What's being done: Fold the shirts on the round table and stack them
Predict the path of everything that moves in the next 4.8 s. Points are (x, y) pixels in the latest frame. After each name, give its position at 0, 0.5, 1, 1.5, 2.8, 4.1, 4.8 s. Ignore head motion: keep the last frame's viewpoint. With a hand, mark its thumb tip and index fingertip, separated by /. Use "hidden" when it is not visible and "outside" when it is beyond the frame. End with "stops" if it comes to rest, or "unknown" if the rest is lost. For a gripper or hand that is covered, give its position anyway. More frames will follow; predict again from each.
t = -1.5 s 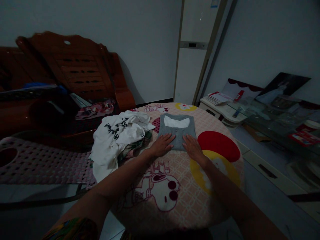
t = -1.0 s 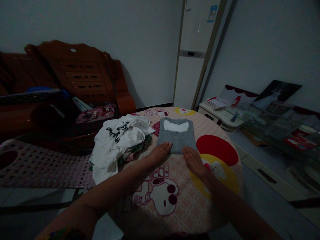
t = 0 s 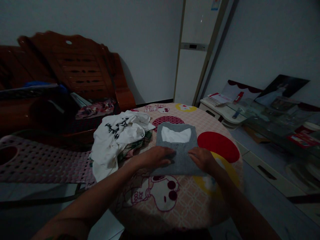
left hand: (168, 163)/(174, 154) (170, 147)/(171, 145) (169, 148)/(168, 144) (168, 145)/(171, 141) (176, 158)/(176, 145) (164, 127)/(163, 126) (164, 125)/(165, 123)
right hand: (190, 155)/(187, 155) (185, 147)/(181, 144) (186, 147)/(183, 146) (187, 145)/(184, 144) (180, 152)/(179, 145) (189, 129)/(192, 127) (192, 127)/(192, 122)

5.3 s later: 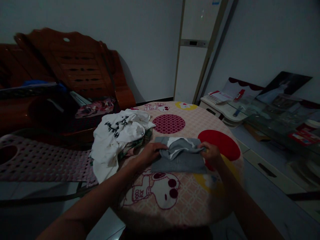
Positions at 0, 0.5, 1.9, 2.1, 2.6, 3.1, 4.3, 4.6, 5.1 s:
left hand: (159, 153)/(168, 149) (159, 156)/(165, 154) (176, 152)/(182, 148) (177, 153)/(182, 148) (178, 159)/(183, 152) (178, 159)/(182, 146) (161, 143)/(157, 140) (162, 144)/(161, 144) (162, 143)/(160, 143)
right hand: (201, 151)/(199, 149) (205, 160)/(199, 158) (182, 160)/(180, 163) (182, 164)/(179, 167) (186, 145)/(183, 143) (186, 150)/(180, 147) unknown

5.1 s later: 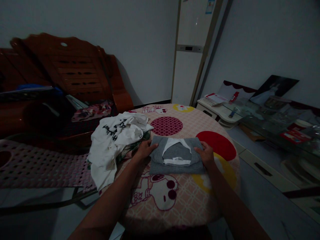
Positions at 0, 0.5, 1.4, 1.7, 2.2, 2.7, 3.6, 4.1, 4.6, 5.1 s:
gray shirt with white collar: (177, 155) (177, 155) (198, 145) (204, 141) (217, 129) (215, 132) stops
white shirt with black print: (121, 129) (121, 129) (121, 129) (121, 129) (121, 129) (121, 129) (117, 129) (121, 129) (123, 127) (143, 140)
left hand: (160, 145)/(158, 145) (161, 148)/(160, 149) (181, 137)/(182, 137) (188, 127)/(189, 125) (215, 120)/(216, 112) (202, 138)/(203, 128) (140, 130)/(139, 121) (121, 127)/(121, 121) (123, 121)/(123, 120) (172, 140)/(171, 140)
right hand: (194, 147)/(195, 143) (193, 150)/(193, 143) (213, 142)/(215, 135) (219, 143)/(219, 139) unknown

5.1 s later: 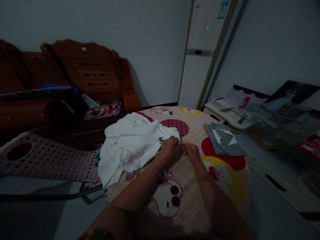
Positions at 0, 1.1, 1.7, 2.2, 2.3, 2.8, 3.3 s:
white shirt with black print: (150, 141) (162, 148) (170, 148) (170, 148) (170, 147) (166, 145) (167, 143)
left hand: (178, 143)/(177, 144) (191, 154)/(192, 155) (156, 134)/(157, 132) (167, 138)/(163, 142) (158, 131)/(156, 135) (138, 126)/(138, 128) (136, 128)/(134, 124)
right hand: (185, 142)/(182, 148) (189, 143)/(187, 149) (204, 141)/(205, 141) (205, 141)/(206, 142) (208, 142)/(209, 143) (199, 142)/(201, 138) (208, 143)/(210, 139)

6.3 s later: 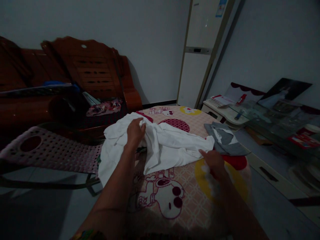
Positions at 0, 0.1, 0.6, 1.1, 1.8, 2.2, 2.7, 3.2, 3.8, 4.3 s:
white shirt with black print: (170, 144) (170, 144) (174, 141) (170, 141) (167, 142) (167, 142) (169, 139) (175, 136) (176, 139) (179, 138)
left hand: (144, 124)/(142, 119) (150, 127)/(148, 122) (143, 130)/(144, 128) (138, 127)/(137, 127) (131, 130)/(128, 129) (131, 127)/(130, 125) (132, 122)/(131, 121) (141, 121)/(141, 120) (145, 120)/(145, 116) (162, 127)/(158, 117)
right hand: (201, 151)/(206, 156) (196, 150)/(202, 155) (215, 135)/(217, 130) (182, 161)/(183, 156) (183, 161)/(183, 157) (179, 164)/(181, 158) (169, 166)/(170, 155) (181, 148)/(176, 147) (160, 154)/(163, 140) (184, 132)/(180, 131)

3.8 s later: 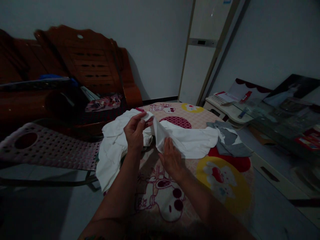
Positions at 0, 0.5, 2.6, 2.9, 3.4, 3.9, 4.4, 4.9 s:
white shirt with black print: (178, 139) (181, 139) (190, 140) (189, 140) (186, 141) (186, 142) (195, 123) (199, 142)
left hand: (145, 119)/(145, 114) (163, 125)/(160, 115) (160, 149)/(162, 135) (161, 149)/(163, 142) (160, 147)/(165, 143) (159, 150)/(164, 146) (159, 124)/(163, 119) (148, 105)/(143, 107)
right hand: (161, 153)/(164, 139) (187, 131)/(183, 130) (218, 143)/(214, 143) (212, 142)/(210, 126) (210, 140)/(205, 136) (209, 144)/(205, 140) (238, 123)/(243, 120) (285, 119)/(305, 110)

